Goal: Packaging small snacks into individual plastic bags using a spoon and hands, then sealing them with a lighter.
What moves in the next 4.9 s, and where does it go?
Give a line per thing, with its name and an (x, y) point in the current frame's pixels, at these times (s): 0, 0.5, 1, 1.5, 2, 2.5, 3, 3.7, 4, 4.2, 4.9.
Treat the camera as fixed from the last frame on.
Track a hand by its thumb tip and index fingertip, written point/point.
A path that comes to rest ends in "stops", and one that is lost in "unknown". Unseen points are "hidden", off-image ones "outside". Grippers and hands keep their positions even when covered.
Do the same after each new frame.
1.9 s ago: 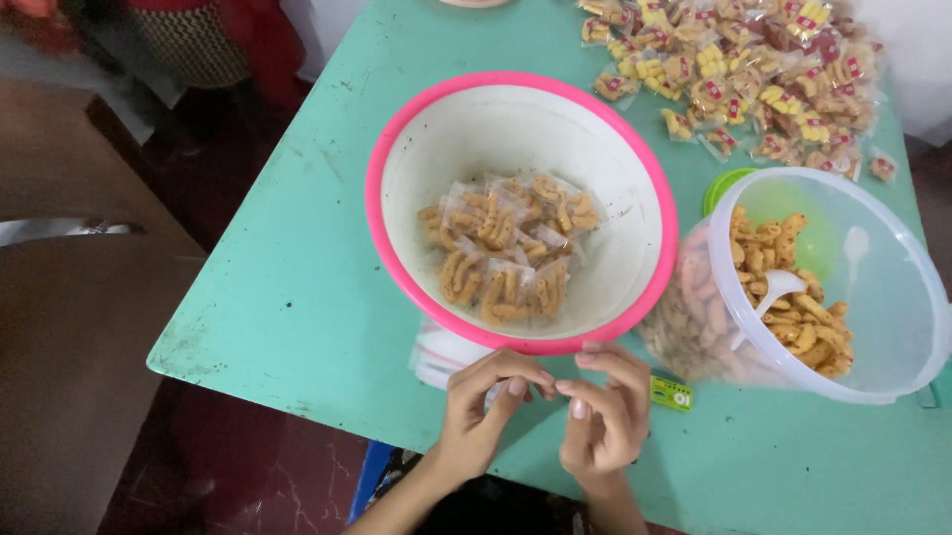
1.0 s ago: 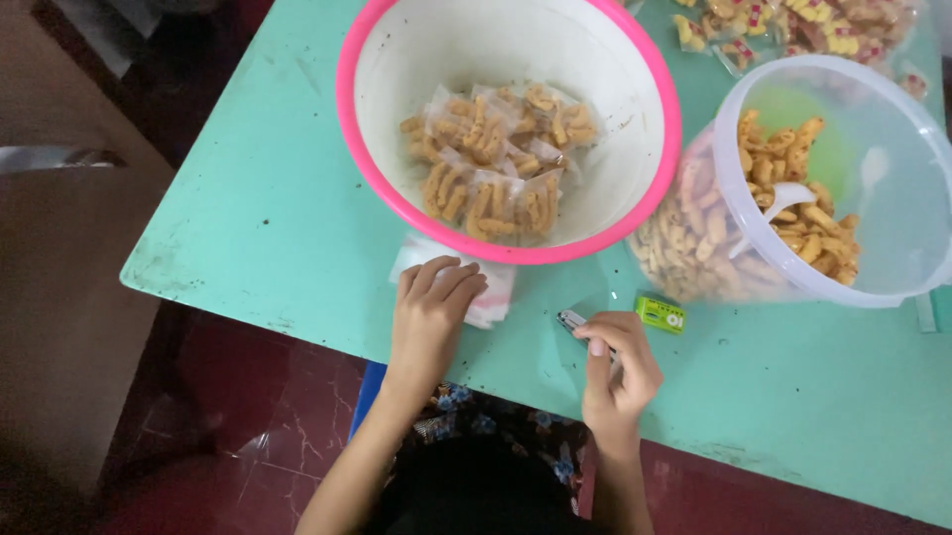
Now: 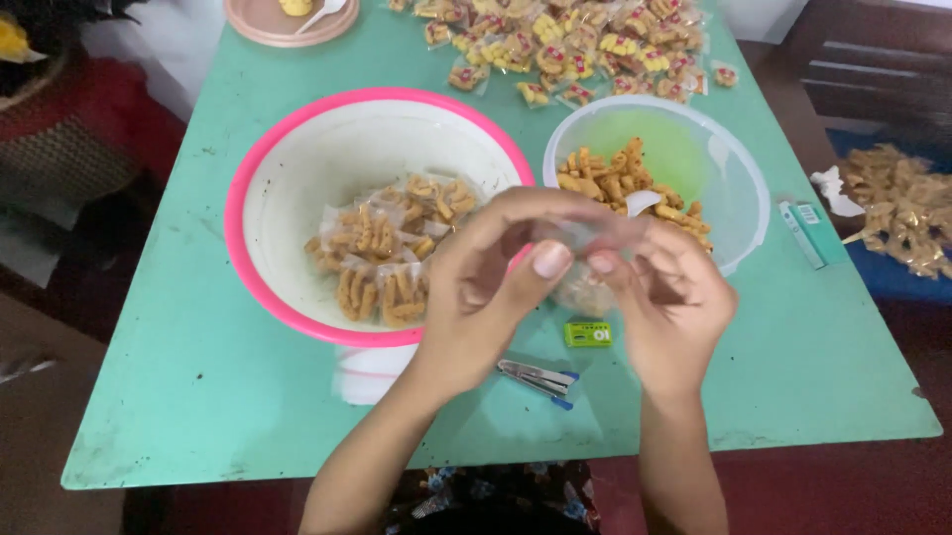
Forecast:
small clear plastic bag: (583, 256) (573, 148) (571, 155) (564, 168) (544, 161) (564, 158) (553, 170) (503, 135) (508, 131) (513, 135) (509, 193)
left hand: (563, 247)/(593, 210) (564, 136)/(517, 21) (555, 157)/(515, 51) (550, 171)/(520, 72) (538, 148)/(495, 98) (555, 178)/(507, 125) (550, 179)/(524, 125) (495, 120)/(451, 97) (494, 118)/(445, 100) (510, 132)/(449, 103) (507, 200)/(522, 123)
right hand: (597, 255)/(613, 234) (578, 183)/(617, 138) (598, 167)/(604, 147) (585, 179)/(588, 161) (560, 226)/(589, 122) (578, 187)/(585, 145) (576, 185)/(567, 170) (544, 220)/(548, 191) (547, 214)/(551, 175) (549, 196)/(594, 169) (540, 233)/(557, 201)

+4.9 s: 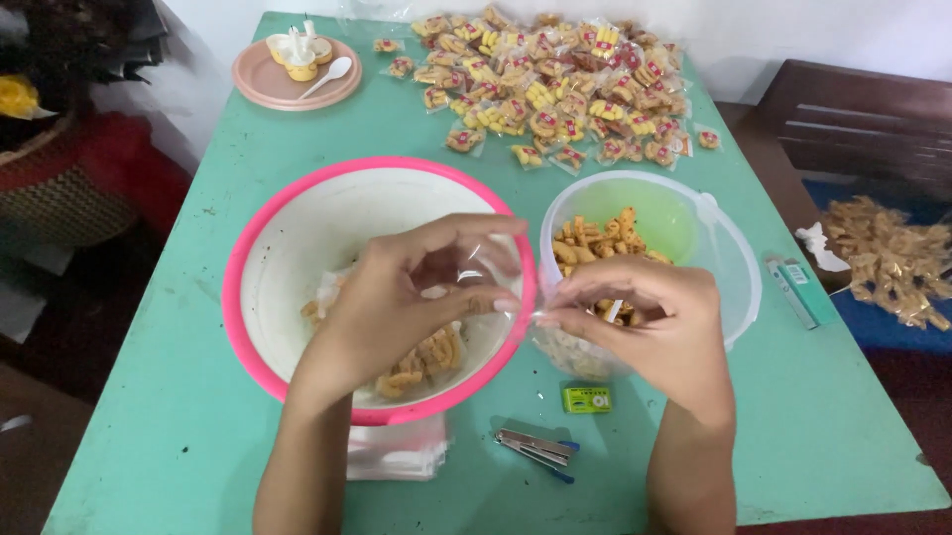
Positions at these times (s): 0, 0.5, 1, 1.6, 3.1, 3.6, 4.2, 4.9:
small clear plastic bag: (513, 290) (556, 289) (553, 282) (546, 257) (562, 300) (541, 302) (549, 302) (537, 320)
left hand: (512, 301)/(526, 225) (547, 320)/(550, 260) (532, 285)/(553, 283) (535, 264)/(541, 269) (584, 315)/(599, 306) (559, 317)/(567, 290) (559, 308)/(577, 286) (540, 354)/(558, 325)
right hand: (544, 326)/(561, 297) (577, 309)/(582, 283) (567, 287)/(589, 260) (574, 269)/(579, 272) (564, 313)/(568, 320) (576, 292)/(531, 279) (551, 317)/(540, 295) (569, 328)/(536, 320)

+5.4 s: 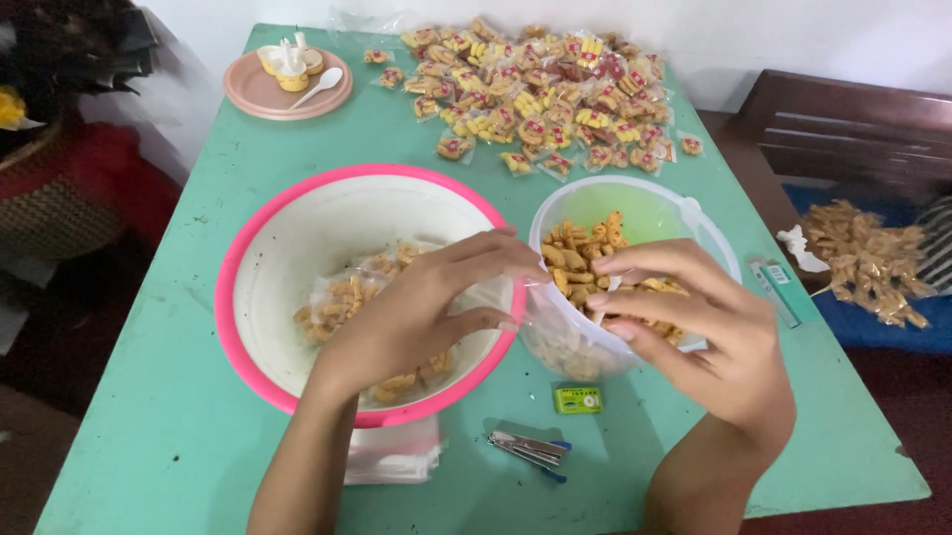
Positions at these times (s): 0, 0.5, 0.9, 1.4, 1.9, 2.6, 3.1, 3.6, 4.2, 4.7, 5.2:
small clear plastic bag: (521, 302) (522, 308) (567, 315) (541, 287) (542, 292) (534, 288) (527, 285) (525, 285) (523, 282) stops
white plastic spoon: (605, 300) (605, 300) (605, 310) (616, 255) (623, 209) (613, 224) (603, 236) (616, 239) (613, 237) (619, 249) (635, 244)
left hand: (513, 317)/(553, 286) (535, 343)/(561, 298) (567, 332)/(583, 284) (537, 310)/(551, 255) (541, 310)/(558, 260) (531, 307)/(551, 263) (531, 304)/(545, 261) (528, 306)/(546, 263) (530, 303)/(543, 257) stops
right hand: (619, 318)/(595, 304) (622, 305)/(600, 285) (607, 331)/(584, 322) (605, 266)/(591, 263) (644, 217)/(649, 215) (649, 228)/(631, 223) (645, 232)/(615, 243) (658, 230)/(640, 237) (612, 241)/(609, 248) (636, 244)/(622, 253) (661, 233)/(643, 248)

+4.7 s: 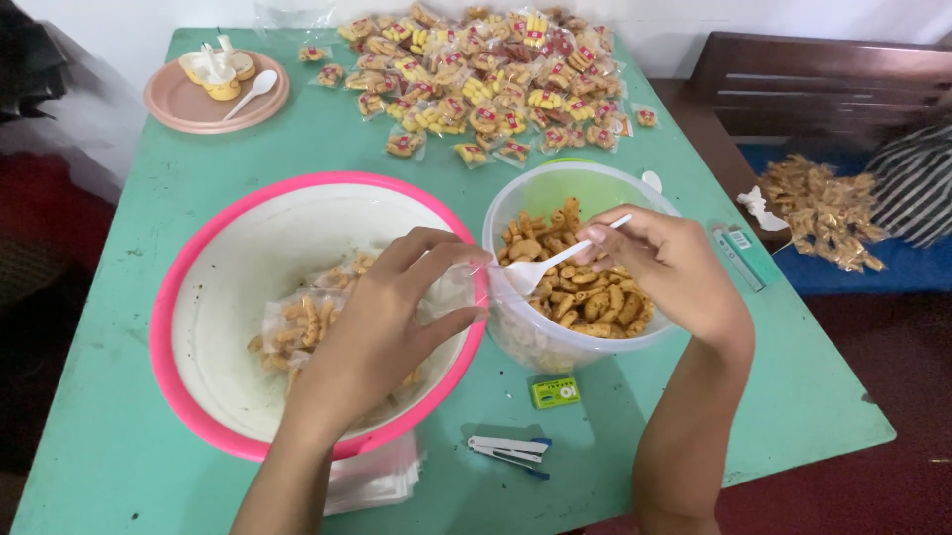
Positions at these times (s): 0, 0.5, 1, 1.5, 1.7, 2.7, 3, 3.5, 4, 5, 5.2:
small clear plastic bag: (473, 290) (472, 288) (470, 286) (471, 283) (470, 283) (472, 280) (471, 278) (472, 293) (471, 299) (469, 316) (469, 317)
white plastic spoon: (562, 256) (576, 250) (574, 242) (576, 238) (577, 234) (582, 225) (584, 220) (590, 232) (586, 244) (573, 252) (572, 251)
golden snack piece: hidden hidden hidden (510, 272) (509, 266) (519, 249) (530, 238) (528, 261) (520, 286) (507, 307) (504, 308)
left hand: (482, 313)/(491, 265) (483, 310)/(490, 259) (478, 312)/(484, 255) (478, 311)/(481, 253) (479, 311)/(482, 254) (468, 307)/(471, 257) (458, 298)/(468, 261) (458, 315)/(470, 270) (457, 319)/(470, 263) (425, 334)/(473, 267) (432, 336)/(474, 271)
right hand: (592, 234)/(580, 245) (616, 221)/(601, 237) (610, 212)/(603, 226) (615, 206)/(605, 221) (619, 199)/(611, 218) (625, 199)/(624, 206) (640, 194)/(636, 191) (642, 200)/(638, 196) (629, 213)/(624, 208) (607, 218)/(601, 213) (607, 219)/(602, 212)

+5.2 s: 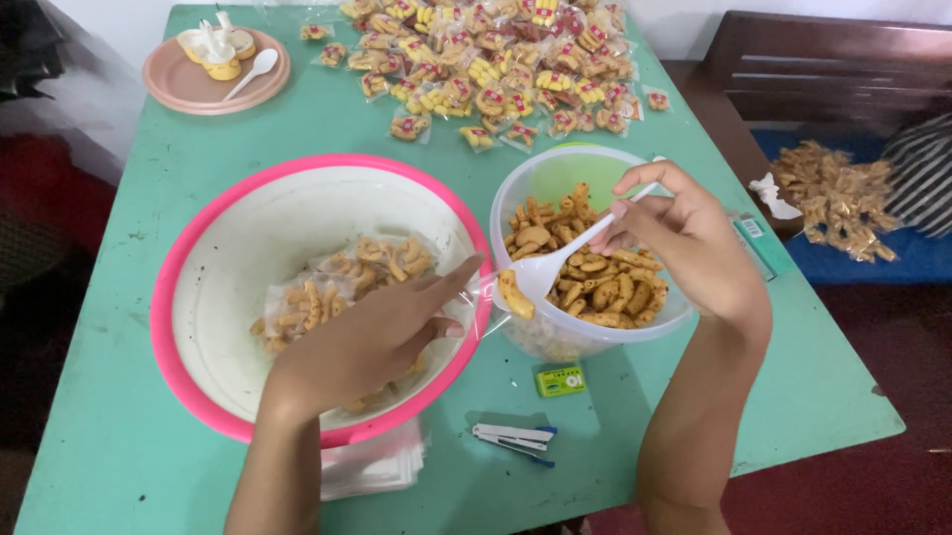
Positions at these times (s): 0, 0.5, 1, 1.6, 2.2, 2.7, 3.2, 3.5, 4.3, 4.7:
small clear plastic bag: (476, 305) (479, 308) (480, 305) (487, 291) (487, 308) (489, 314) (507, 270) (496, 255) (505, 243) (492, 233)
white plastic spoon: (583, 238) (577, 241) (566, 247) (559, 252) (600, 253) (613, 246) (620, 214) (623, 216) (660, 199) (670, 157)
golden snack piece: (515, 296) (509, 295) (501, 304) (498, 290) (495, 310) (490, 324) (494, 279) (485, 269) (500, 259) (489, 251)
left hand: (438, 323)/(481, 257) (441, 323)/(491, 263) (463, 325)/(510, 261) (471, 311)/(504, 243) (469, 303)/(509, 225) (464, 289)/(492, 278) (473, 255)/(470, 258) (466, 245)/(466, 250) (470, 242)/(469, 238) (457, 231)/(456, 235)
right hand: (620, 204)/(615, 198) (617, 209)/(614, 199) (601, 222)/(595, 202) (629, 240)/(652, 237) (697, 237)/(740, 239) (702, 219)/(730, 216) (707, 192)/(743, 192) (700, 199)/(742, 203) (778, 200)/(822, 205) (737, 186)/(746, 191)

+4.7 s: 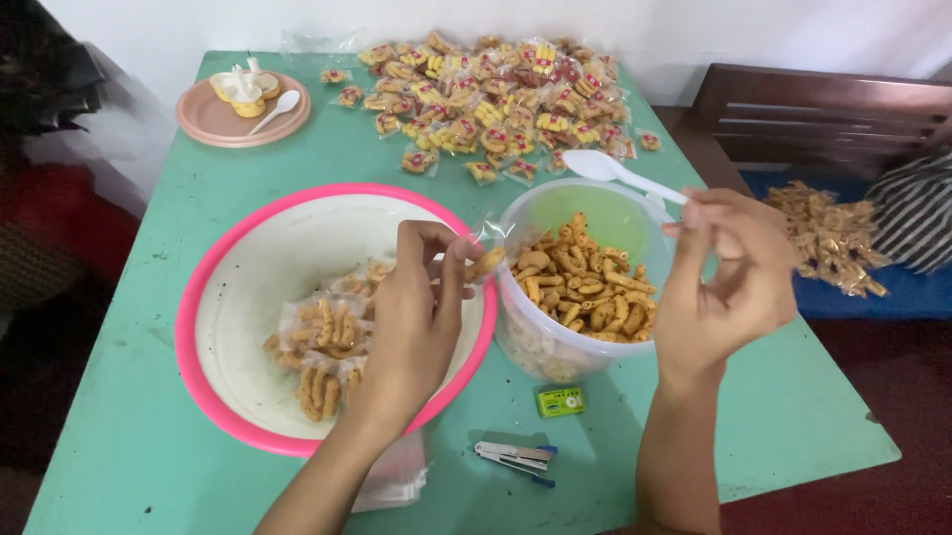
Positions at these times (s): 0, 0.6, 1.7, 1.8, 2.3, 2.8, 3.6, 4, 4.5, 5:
small clear plastic bag: (491, 250) (504, 253) (496, 273) (491, 269) (492, 271) (505, 221) (500, 255) (507, 269) (509, 255) (498, 244)
white plastic spoon: (647, 184) hidden hidden hidden hidden (551, 309) stops
golden snack piece: (488, 262) (502, 262) (485, 286) (484, 281) (485, 286) (504, 240) (496, 264) (502, 275) stops
left hand: (460, 247)/(459, 253) (471, 246)/(467, 249) (467, 264)/(466, 268) (467, 261)/(466, 262) (459, 259)/(462, 267) (491, 247)/(461, 221) (478, 267)/(471, 204) (492, 271)/(469, 202) (480, 268)/(451, 174) (477, 276)/(455, 172)
right hand: (704, 209)/(710, 212) (555, 299)/(551, 310) (522, 252)/(521, 205) (498, 252)/(500, 231) (514, 216)/(514, 230) (522, 216)/(526, 202) (498, 261)/(561, 146) (509, 255)/(584, 132) (546, 251)/(535, 150) (520, 255)/(529, 161)

